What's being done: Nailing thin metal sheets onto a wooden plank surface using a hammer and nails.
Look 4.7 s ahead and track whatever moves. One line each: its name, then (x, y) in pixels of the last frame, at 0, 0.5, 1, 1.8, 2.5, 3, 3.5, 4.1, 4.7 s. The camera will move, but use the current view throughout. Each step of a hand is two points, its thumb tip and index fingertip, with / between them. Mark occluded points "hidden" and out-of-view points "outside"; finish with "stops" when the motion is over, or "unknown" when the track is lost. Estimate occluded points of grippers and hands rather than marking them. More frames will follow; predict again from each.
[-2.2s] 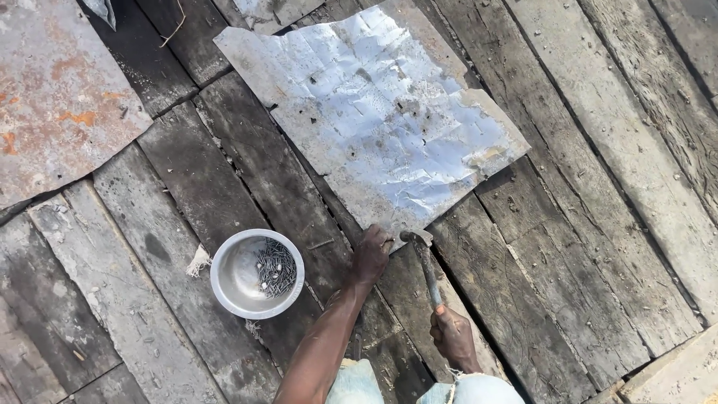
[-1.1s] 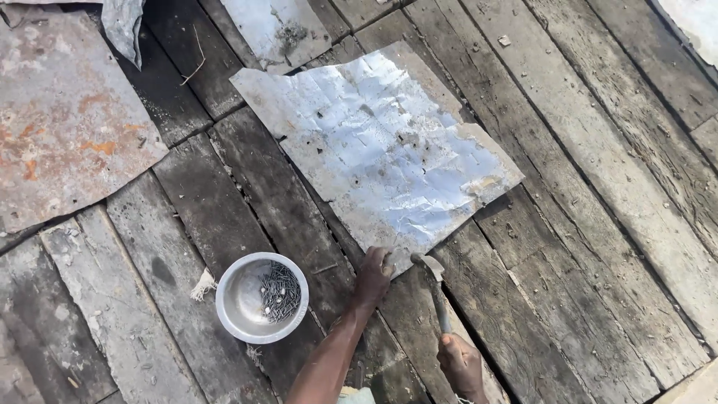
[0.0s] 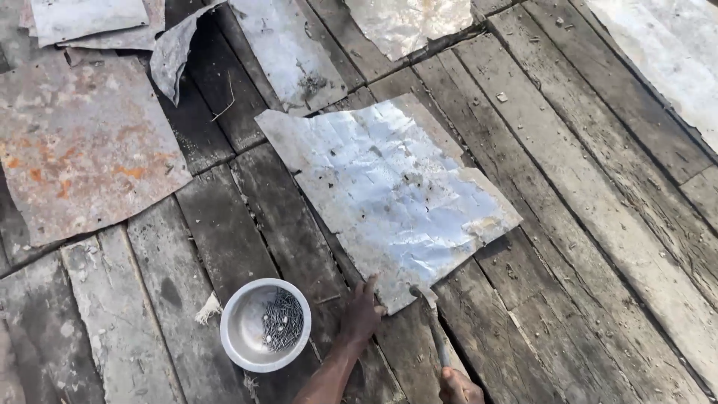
claw hammer with metal handle: (439, 341) (447, 358) (427, 354) (445, 335) (434, 349) (428, 345) (435, 346) (432, 351) (449, 341)
left hand: (381, 308)/(375, 275) (386, 306)/(377, 272) (379, 316)/(378, 279) (390, 298)/(378, 262) (399, 315)/(378, 272) (395, 309)/(376, 268) (387, 300)/(374, 272) (281, 310)/(278, 296) (280, 301)/(285, 295)
right hand: (444, 367)/(452, 392) (448, 378)/(443, 392) (432, 369)/(448, 395) (450, 357)/(447, 375) (439, 369)/(437, 386) (436, 363)/(436, 383) (441, 362)/(454, 390) (437, 367)/(447, 393) (455, 357)/(452, 380)

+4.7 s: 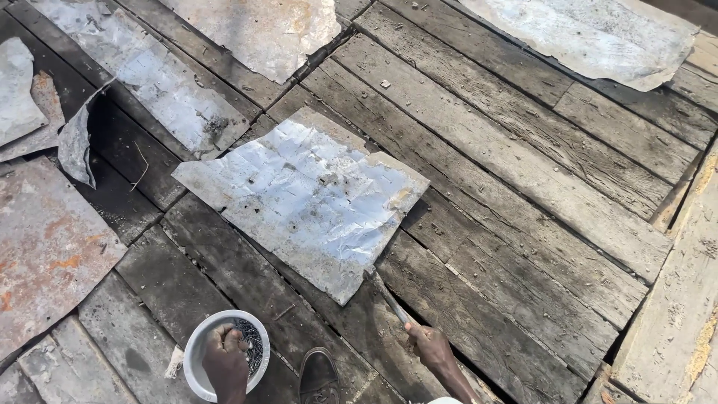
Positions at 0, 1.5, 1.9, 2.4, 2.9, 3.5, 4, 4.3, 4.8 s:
claw hammer with metal handle: (399, 312) (425, 237) (426, 236) (426, 244) (431, 242) (434, 232) (429, 234) (430, 229) (424, 230)
left hand: (230, 333)/(234, 327) (401, 191)/(411, 182) (417, 186)/(414, 187) (418, 189)/(422, 187) (419, 191)/(416, 192) (414, 197)/(414, 195) (414, 199)/(413, 201) (411, 200)/(413, 202) (377, 237)/(390, 207)
right hand: (407, 324)/(412, 345) (428, 240)/(416, 259) (430, 241)/(415, 258) (430, 249)/(415, 268) (433, 255)/(420, 271) (431, 244)/(421, 259) (429, 247)/(420, 256) (431, 244)/(421, 257) (423, 237)/(417, 242)

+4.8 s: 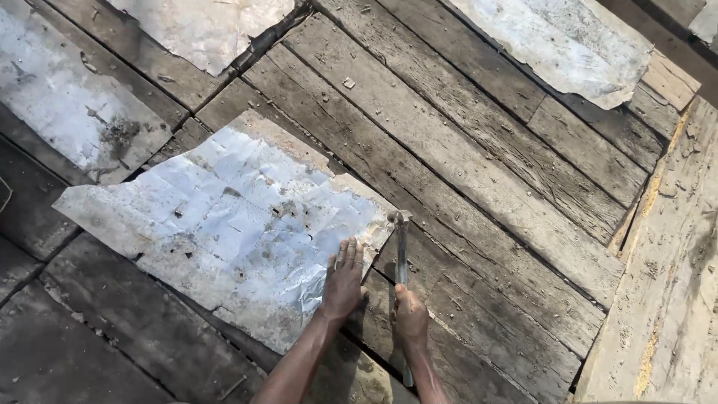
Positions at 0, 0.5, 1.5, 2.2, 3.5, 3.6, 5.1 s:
claw hammer with metal handle: (402, 275) (425, 286) (402, 270) (404, 277) (420, 285) (395, 282) (399, 307)
left hand: (345, 279)/(361, 243) (353, 273)/(361, 249) (347, 264)/(358, 240) (359, 263)/(359, 248) (336, 240)/(362, 228) (349, 260)/(361, 237) (339, 279)/(339, 245)
right hand: (402, 287)/(393, 288) (415, 299)/(402, 308) (406, 289)/(403, 296) (410, 290)/(410, 290) (415, 297)/(403, 301) (399, 301)/(396, 308) (403, 326)/(392, 343)

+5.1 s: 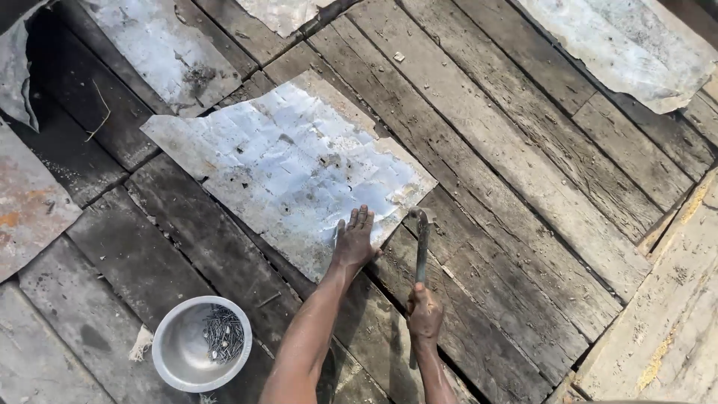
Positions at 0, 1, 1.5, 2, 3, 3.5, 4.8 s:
claw hammer with metal handle: (421, 273) (396, 304) (391, 310) (395, 310) (400, 319) (401, 293) (416, 289)
left hand: (367, 244)/(371, 214) (363, 258)/(366, 225) (340, 268)/(354, 239) (340, 271)/(356, 239) (341, 269)/(356, 239) (342, 264)/(356, 234) (333, 299)/(345, 271)
right hand: (422, 289)/(410, 304) (402, 319)/(400, 337) (397, 324)/(400, 348) (400, 323)/(404, 347) (402, 328)/(399, 350) (405, 313)/(402, 333) (425, 304)/(431, 327)

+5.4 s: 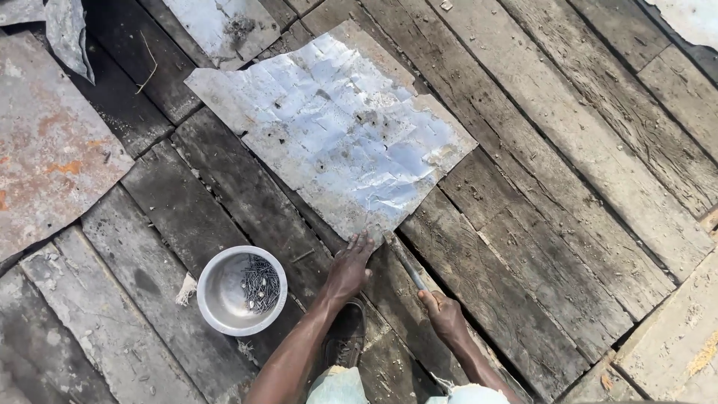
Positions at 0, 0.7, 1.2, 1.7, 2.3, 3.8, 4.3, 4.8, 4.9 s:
claw hammer with metal handle: (416, 279) (430, 251) (428, 259) (433, 261) (436, 272) (443, 261) (446, 254) (452, 255) (445, 252)
small steel nail: hidden hidden hidden hidden (241, 287) (411, 208) stops
left hand: (357, 264)/(371, 235) (253, 285)/(253, 271) (254, 279)/(253, 274) (252, 265)/(252, 261) (239, 281)/(242, 273) (412, 205)/(412, 211) stops
right hand: (424, 291)/(424, 305) (437, 273)/(439, 270) (434, 273)/(431, 274) (440, 276)/(432, 292) (442, 286)/(442, 306) (450, 280)/(446, 297) (453, 269)/(448, 289) stops

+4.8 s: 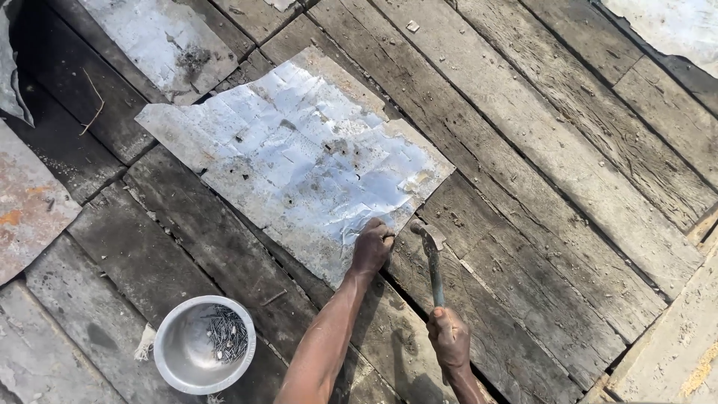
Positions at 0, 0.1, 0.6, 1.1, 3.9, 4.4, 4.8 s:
claw hammer with metal handle: (436, 288) (428, 286) (435, 286) (424, 279) (416, 302) (423, 296) (433, 290)
left hand: (391, 234)/(392, 242) (392, 235)/(394, 241) (369, 256)/(381, 234) (368, 263)/(371, 239) (348, 260)/(358, 240) (341, 253)/(359, 234) (371, 263)/(370, 238)
right hand: (440, 310)/(432, 327) (435, 309)/(430, 328) (436, 309)/(431, 326) (430, 301)/(427, 322) (425, 314)/(421, 327) (429, 315)/(421, 324) (438, 315)/(430, 326)

